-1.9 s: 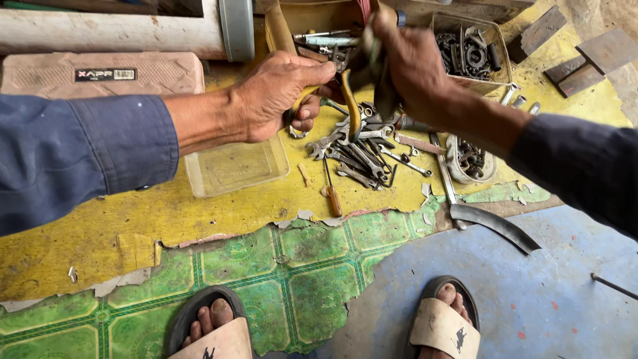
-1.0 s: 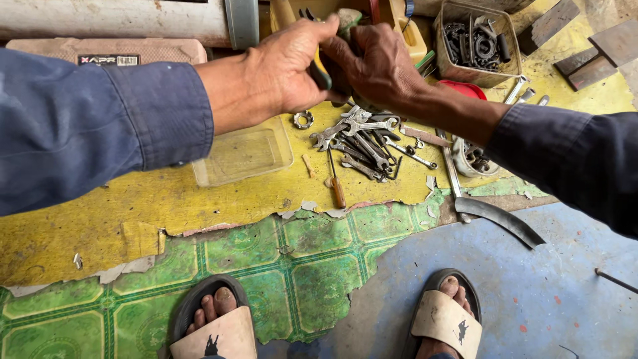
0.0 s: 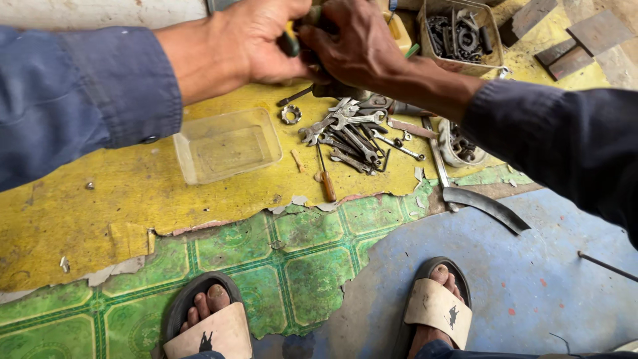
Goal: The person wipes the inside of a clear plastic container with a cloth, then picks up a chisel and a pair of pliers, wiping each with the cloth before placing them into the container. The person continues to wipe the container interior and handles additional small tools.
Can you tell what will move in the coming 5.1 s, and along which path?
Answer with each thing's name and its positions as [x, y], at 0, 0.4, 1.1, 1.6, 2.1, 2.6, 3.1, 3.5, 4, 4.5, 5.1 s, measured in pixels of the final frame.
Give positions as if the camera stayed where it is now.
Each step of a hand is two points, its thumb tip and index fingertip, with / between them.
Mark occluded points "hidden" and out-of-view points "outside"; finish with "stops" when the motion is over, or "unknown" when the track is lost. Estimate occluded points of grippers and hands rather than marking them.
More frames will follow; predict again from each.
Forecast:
yellow-handled pliers: [291, 30] [275, 5] [247, 134] [241, 140] [238, 143] stops
dirty grey-green cloth: [325, 55] [320, 55] [380, 37] [396, 75] [403, 80] [380, 62] [381, 29] [369, 25] [382, 43] [373, 43] [377, 40]
notched metal ring socket: [290, 116] [290, 116] [290, 116] [290, 116] [310, 88] [338, 48] [361, 13] [355, 14] [348, 15] [348, 25] hidden
left hand: [321, 2]/[332, 9] outside/[286, 2] [262, 142]/[244, 130] [247, 141]/[235, 124] [299, 120]/[296, 115] [333, 51]/[332, 51] outside outside/[362, 12] outside/[377, 26] outside/[352, 17] outside/[345, 10]
right hand: [307, 33]/[324, 38] outside/[290, 15] outside/[354, 19] [373, 54]/[373, 64] [383, 59]/[387, 74] [378, 31]/[367, 46] outside outside/[368, 19] outside/[375, 30] outside/[359, 19] [358, 4]/[357, 15]

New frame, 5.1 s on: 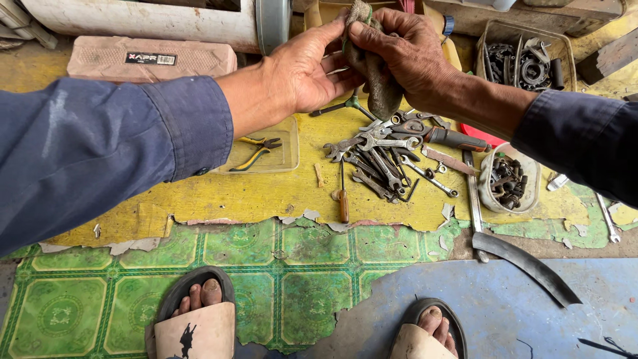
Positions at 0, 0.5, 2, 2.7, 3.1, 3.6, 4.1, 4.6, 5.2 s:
dirty grey-green cloth: [375, 68] [355, 64] [331, 77] [280, 67] [284, 91] [300, 83] [269, 106] [254, 100] [262, 111]
left hand: [344, 15]/[355, 35] outside/[343, 23] [315, 26]/[318, 47] [278, 13]/[290, 32] [289, 35]/[297, 52] [294, 57]/[305, 68] [274, 75]/[279, 78] [244, 54]/[267, 88] [247, 65]/[258, 92]
right hand: [354, 33]/[356, 43] [344, 52]/[344, 47] [326, 52]/[320, 56] [285, 32]/[278, 36] [282, 68]/[279, 72] [304, 55]/[303, 57] [269, 81]/[280, 79] [256, 79]/[256, 67] [257, 85]/[269, 95]

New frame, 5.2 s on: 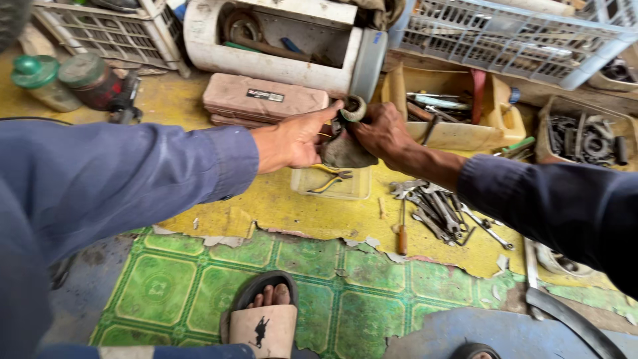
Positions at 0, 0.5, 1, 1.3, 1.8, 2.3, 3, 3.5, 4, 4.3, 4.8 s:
dirty grey-green cloth: [347, 140] [359, 148] [382, 140] [391, 151] [396, 170] [389, 158] [380, 168] [373, 184] [436, 154] [419, 154] [418, 110]
notched metal ring socket: hidden hidden [339, 151] [319, 171] [309, 178] [304, 182] stops
Y-shaped socket wrench with green hub: [416, 146] [416, 146] [416, 146] [416, 146] [416, 146] [416, 146] [416, 146] [416, 146] [416, 146] [427, 138] [423, 105]
left hand: [341, 103]/[343, 125] [350, 105]/[352, 118] [357, 141]/[357, 141] [318, 184]/[318, 166] [302, 184]/[309, 168] [364, 160]/[361, 155] [372, 149]/[371, 148] [375, 154]/[377, 155] [395, 145]/[388, 155] [397, 153]/[391, 161] [409, 130]/[403, 136]
right hand: [349, 119]/[355, 128] [355, 133]/[357, 133] [372, 116]/[372, 118] [380, 129]/[381, 136] [386, 150]/[390, 155] [384, 141]/[382, 147] [377, 148]/[377, 153] [382, 166]/[378, 161] [429, 137]/[426, 145] [416, 138]/[421, 150] [417, 95]/[422, 109]

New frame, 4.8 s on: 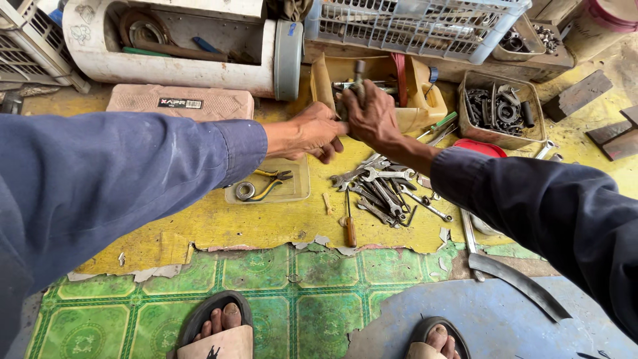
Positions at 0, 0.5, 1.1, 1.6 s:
dirty grey-green cloth: [353, 104] [349, 102] [354, 116] [347, 120]
Y-shaped socket wrench with green hub: [355, 100] [340, 116] [320, 103] [315, 136]
left hand: [346, 126]/[342, 132] [339, 120]/[338, 135] [308, 110]/[308, 122] [320, 141]/[304, 139]
right hand: [349, 89]/[357, 102] [346, 66]/[349, 96] [336, 112]/[348, 114] [341, 105]/[347, 119]

